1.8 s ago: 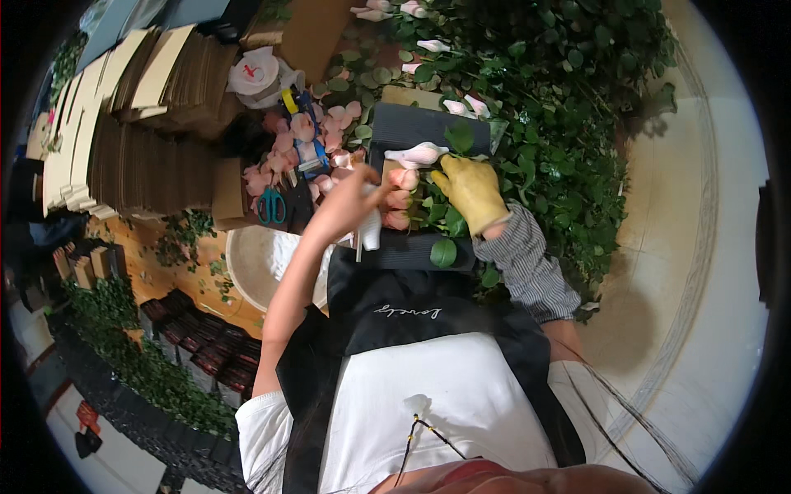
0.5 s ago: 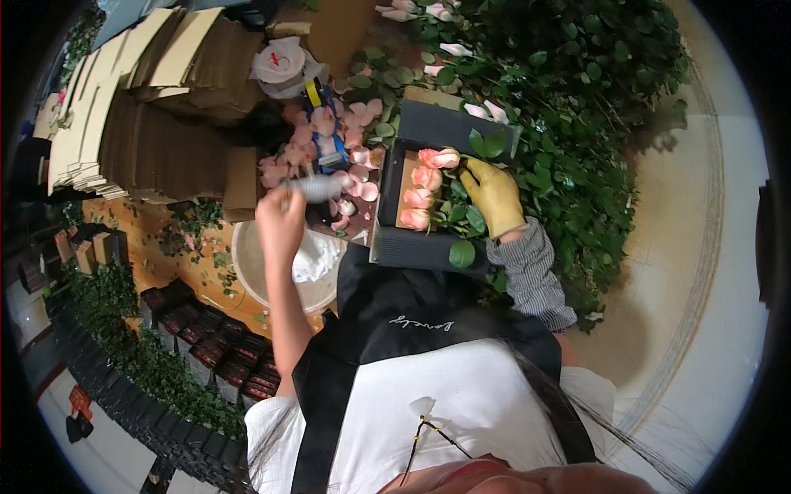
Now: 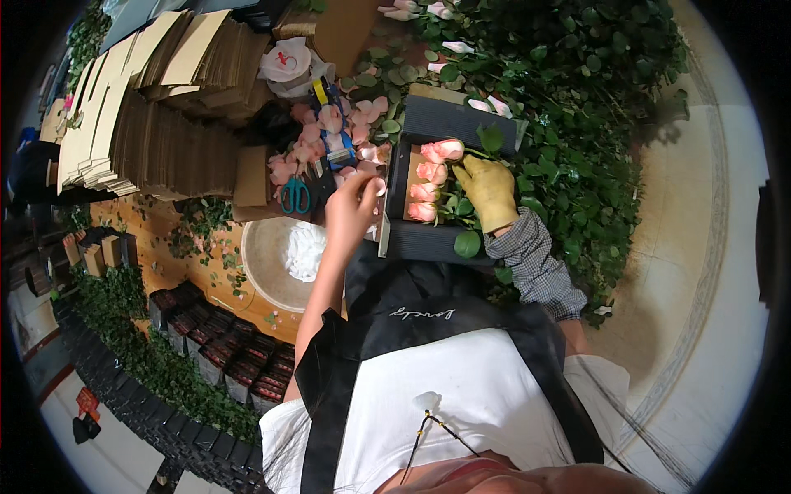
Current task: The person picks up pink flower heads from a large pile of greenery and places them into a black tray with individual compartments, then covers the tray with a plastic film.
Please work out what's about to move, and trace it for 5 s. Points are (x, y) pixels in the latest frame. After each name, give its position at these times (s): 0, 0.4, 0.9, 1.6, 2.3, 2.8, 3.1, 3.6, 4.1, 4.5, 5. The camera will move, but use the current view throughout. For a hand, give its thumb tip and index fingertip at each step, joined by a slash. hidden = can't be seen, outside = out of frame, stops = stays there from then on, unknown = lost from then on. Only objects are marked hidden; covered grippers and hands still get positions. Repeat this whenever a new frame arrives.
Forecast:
pink rose: (449, 149) (450, 150) (458, 148) (461, 155) (455, 169) (472, 149) (452, 142) stops
pink rose: (425, 193) (425, 193) (425, 193) (425, 193) (425, 193) (425, 193) (425, 193) (438, 186) (443, 191) (445, 192) (447, 198)
left hand: (378, 183)/(375, 176) (436, 159)/(433, 139) (434, 160)/(436, 150) (443, 186)/(458, 174) (444, 164)/(443, 158) (365, 169)/(353, 174) (343, 207)/(339, 210) (401, 194)/(400, 187) (432, 200)/(430, 192) (435, 203)/(431, 193) (441, 207)/(435, 194)
right hand: (457, 167)/(466, 169) (476, 171)/(479, 147) (468, 161)/(467, 140) (471, 165)/(472, 143) (473, 174)/(469, 149) (486, 156)/(484, 135) (480, 175)/(486, 131) (447, 201)/(455, 195) (453, 209)/(458, 194) stops

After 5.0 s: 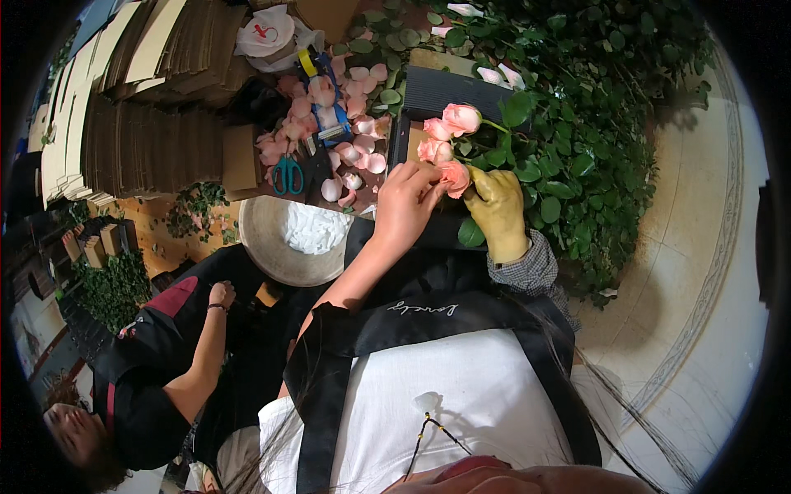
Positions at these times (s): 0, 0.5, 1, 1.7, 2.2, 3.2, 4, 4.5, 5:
pink rose: (454, 178) (451, 172) (451, 173) (434, 179) stops
pink rose: (434, 151) (434, 151) (434, 151) (434, 151) (440, 147) (458, 156) stops
left hand: (447, 189)/(440, 175) (381, 163)/(367, 177) (441, 185)/(433, 174) (418, 189)/(407, 196) (396, 162)/(392, 157) (449, 177)/(446, 161) (456, 184)/(454, 169) (444, 188)/(458, 168) (450, 170)/(444, 160)
right hand: (462, 188)/(464, 167) (460, 186)/(461, 167) (461, 186)/(462, 166) (461, 187)/(456, 165) (459, 162)/(468, 156) (476, 178)/(472, 157) (480, 178)/(478, 156) stops

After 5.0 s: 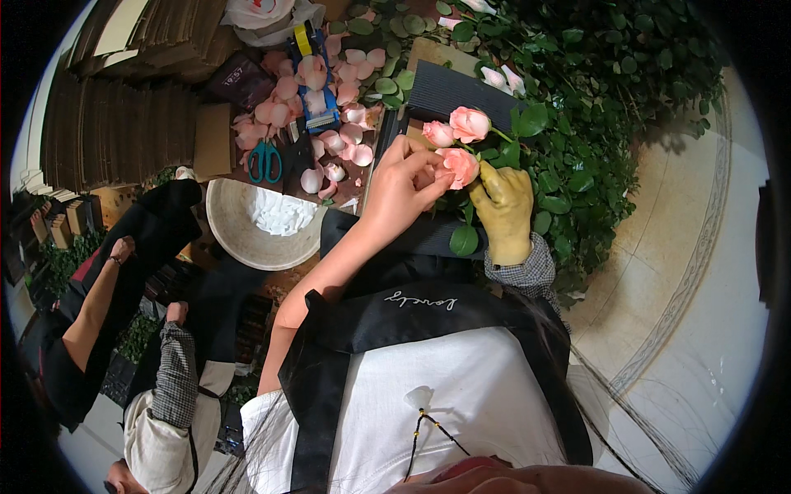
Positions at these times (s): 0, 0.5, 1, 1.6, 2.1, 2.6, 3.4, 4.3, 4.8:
pink rose: (459, 168) (460, 166) (460, 163) (457, 164) (452, 163) (428, 163) stops
left hand: (447, 176)/(442, 164) (443, 179)/(437, 167) (442, 176)/(440, 164) (442, 179)/(438, 164) (413, 159)/(397, 163) (377, 190)/(379, 183) (396, 193)/(399, 182) (421, 168)/(418, 150) (432, 152)/(420, 140)
right hand: (473, 181)/(476, 163) (473, 181)/(478, 163) (471, 180)/(477, 162) (473, 181)/(476, 163) (471, 179)/(472, 160) (461, 190)/(465, 171) (438, 206)/(445, 186) (434, 183)/(440, 150) (447, 159)/(456, 148)

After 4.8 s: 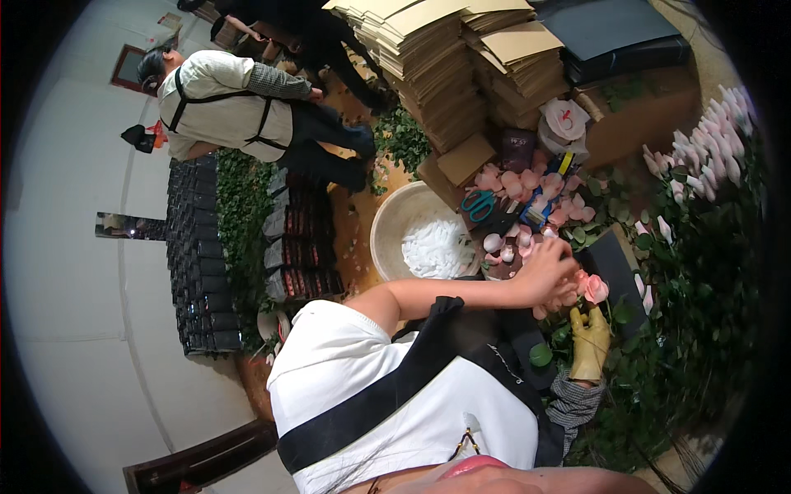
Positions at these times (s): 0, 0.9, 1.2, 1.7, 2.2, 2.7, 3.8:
pink rose: (595, 289) (585, 277) (582, 275) (588, 279) (588, 279) (588, 279) hidden
small brown cardboard sheet: (466, 158) (466, 158) (466, 158) (466, 158) (466, 158) (470, 155) (565, 288)
left hand: (573, 293)/(574, 279) (571, 288)/(571, 273) (571, 291)/(572, 271) (549, 292)/(565, 280) (542, 282)/(555, 269) (470, 180)/(456, 158) (538, 311)/(585, 289)
right hand: (574, 311)/(584, 311) (585, 303)/(601, 285) (585, 292)/(598, 278) (581, 315)/(594, 303) (565, 309)/(576, 302) (572, 309)/(588, 298) (570, 304)/(588, 296)

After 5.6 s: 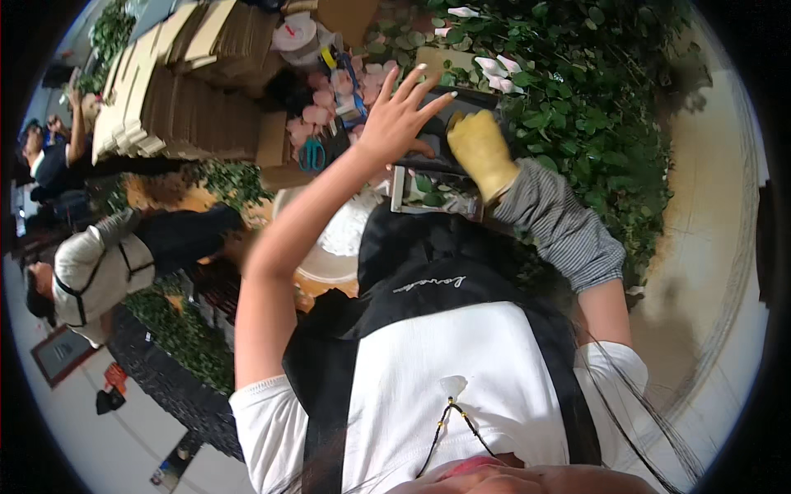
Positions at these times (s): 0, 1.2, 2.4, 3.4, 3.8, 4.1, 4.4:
black corrugated wrapper with plastic film: (442, 133) (423, 122) (436, 118) (435, 134) (418, 158) (415, 145) (421, 109)
black stapler: (336, 146) (302, 147) (385, 165) (384, 172) (367, 163) (373, 136) (381, 133)
left hand: (431, 146)/(435, 95) (314, 148)/(304, 141) (376, 189)/(370, 149) (369, 179)/(374, 165) (378, 186)/(384, 180) (381, 139)/(391, 153) (391, 145)/(394, 152)
right hand: (467, 132)/(464, 114) (451, 151)/(432, 127) (444, 147)/(427, 128) (462, 94)/(462, 88) (459, 128)/(457, 118) (455, 132)/(453, 122) (455, 139)/(454, 111)

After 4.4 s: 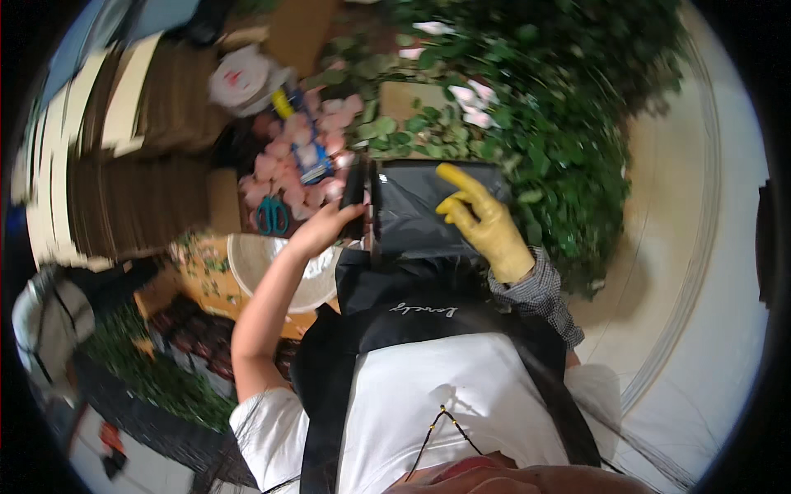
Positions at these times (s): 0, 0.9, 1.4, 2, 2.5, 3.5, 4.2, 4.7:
black corrugated wrapper with plastic film: (426, 207) (424, 184) (425, 185) (436, 184) stops
black stapler: (355, 191) (477, 219) (493, 226) (350, 214) (328, 216) stops
strip of clear tape: hidden hidden hidden hidden hidden hidden (325, 217) (391, 222)
left hand: (365, 200)/(366, 204) (422, 203)/(428, 191) (402, 204)/(407, 187) (352, 237)/(328, 209) (315, 235)/(296, 225) (299, 234)/(297, 227) (292, 183)/(316, 186) (371, 166)/(381, 171)
right hand: (446, 209)/(442, 173) (476, 248)/(474, 247) (495, 249)/(487, 246) (366, 243)/(349, 218) (317, 137)/(318, 148) (427, 187)/(450, 216) (329, 252)/(329, 254) (409, 271)/(403, 275)

